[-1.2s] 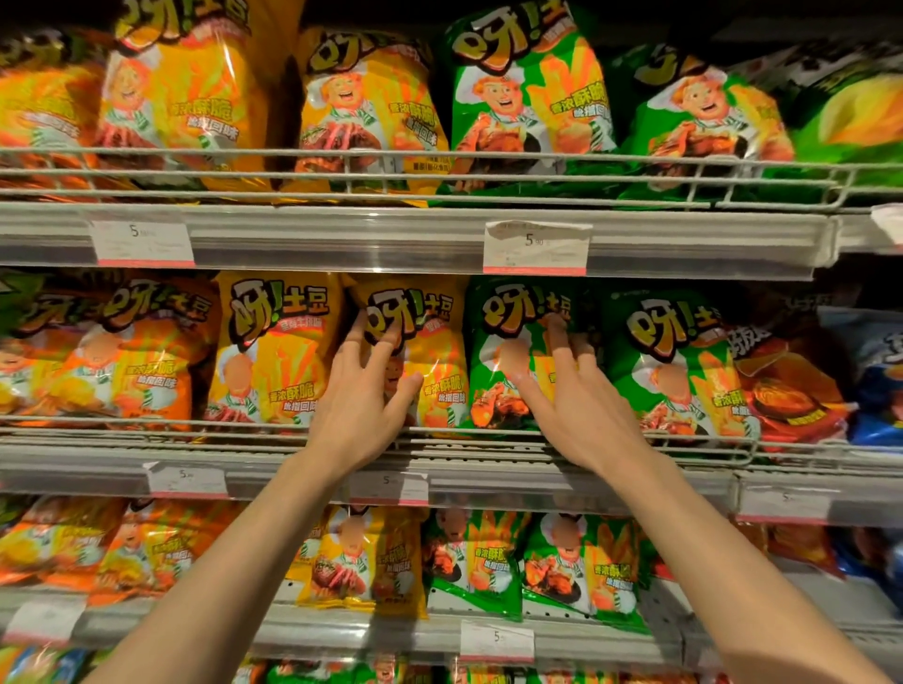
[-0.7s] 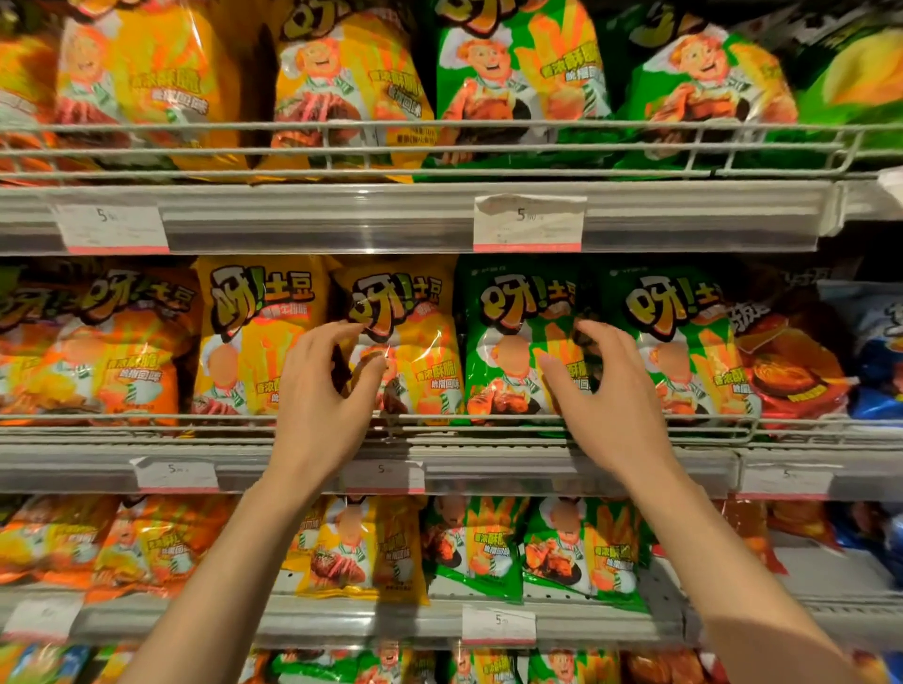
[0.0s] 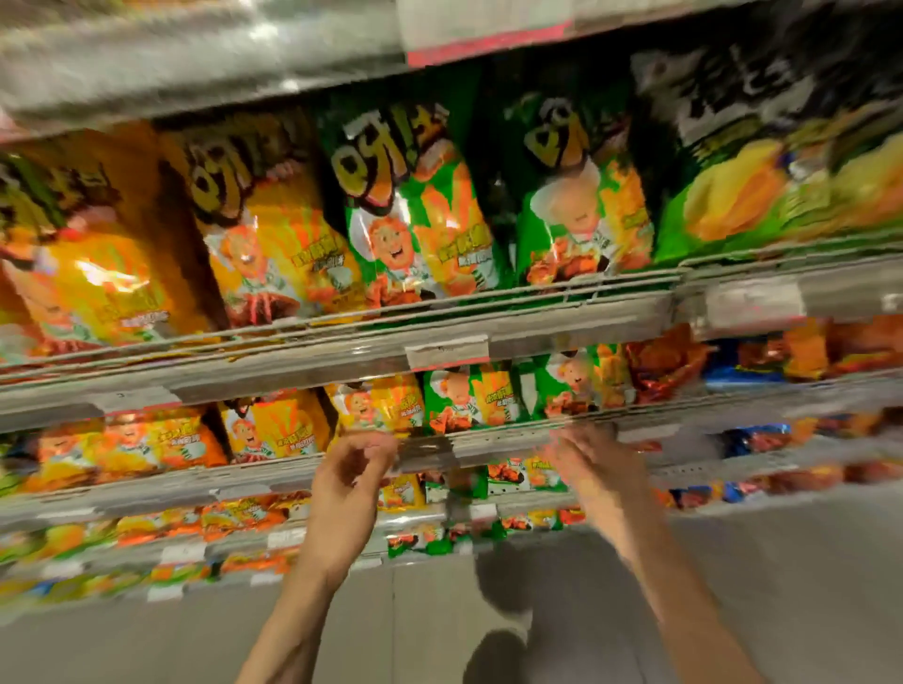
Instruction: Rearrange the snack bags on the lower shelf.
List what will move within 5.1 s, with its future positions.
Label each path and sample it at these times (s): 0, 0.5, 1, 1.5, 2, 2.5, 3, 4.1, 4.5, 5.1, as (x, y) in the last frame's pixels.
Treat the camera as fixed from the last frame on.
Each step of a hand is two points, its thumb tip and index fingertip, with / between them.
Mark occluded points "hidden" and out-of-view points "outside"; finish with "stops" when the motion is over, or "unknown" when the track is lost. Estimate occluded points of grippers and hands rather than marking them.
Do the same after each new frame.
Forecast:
red Haoyouqu chip bag: hidden outside outside outside outside outside outside outside outside (893, 357)
blue Haoyouqu chip bag: (745, 361) (745, 361) (745, 361) (745, 361) (745, 361) (745, 361) (745, 361) (799, 325) (796, 330) hidden
left hand: (389, 443)/(394, 448) (383, 385)/(405, 393) (540, 310)/(552, 305) (846, 267)/(887, 254) outside (872, 383)/(900, 375) (802, 334)/(762, 309) (805, 331)/(750, 306) (791, 325)/(751, 305) (868, 338)/(792, 316)
right hand: (561, 454)/(560, 462) (701, 443)/(685, 450) (902, 355)/(885, 354) outside outside outside outside/(901, 307) outside outside (896, 298)/(859, 323)

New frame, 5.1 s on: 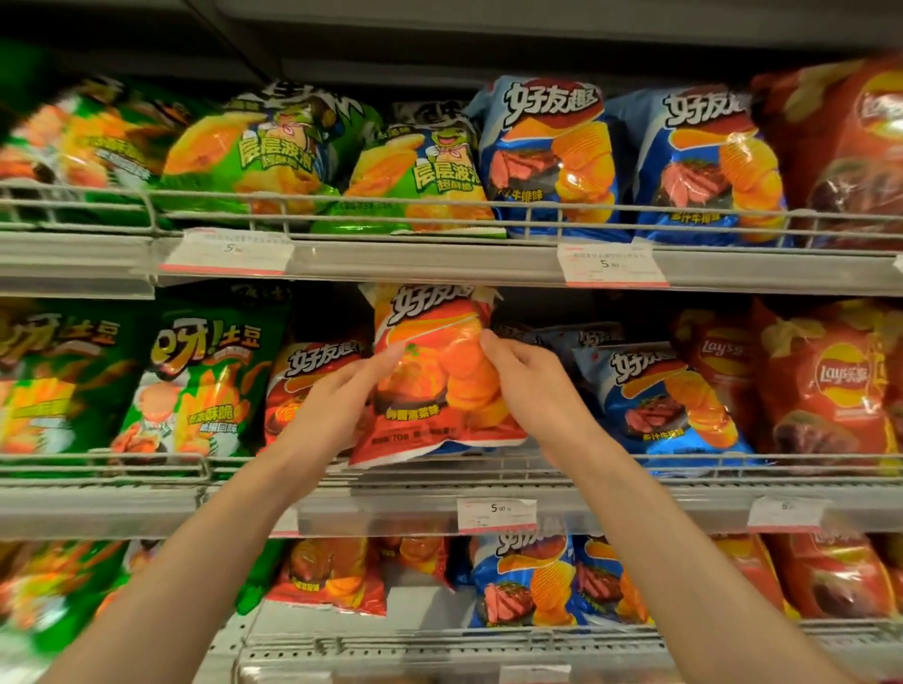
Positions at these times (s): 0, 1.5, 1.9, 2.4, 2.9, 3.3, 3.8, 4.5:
red Haoyouqu chip bag: (435, 374) (449, 395) (439, 391) (435, 390) (442, 397) stops
blue Haoyouqu chip bag: hidden (553, 400) (561, 385) (557, 382) (538, 404) (533, 403) (532, 406) (540, 407)
left hand: (403, 346)/(403, 357) (436, 392)/(398, 352) (408, 395)/(388, 348) (397, 390)/(383, 352) (421, 386)/(395, 356) (451, 384)/(436, 343) (454, 382)/(425, 334) (419, 395)/(397, 369)
right hand: (479, 331)/(458, 364) (593, 391)/(597, 396) (612, 373)/(611, 378) (613, 374)/(613, 379) (575, 405)/(585, 393) (521, 404)/(540, 369) (521, 404)/(551, 365) (555, 411)/(581, 390)

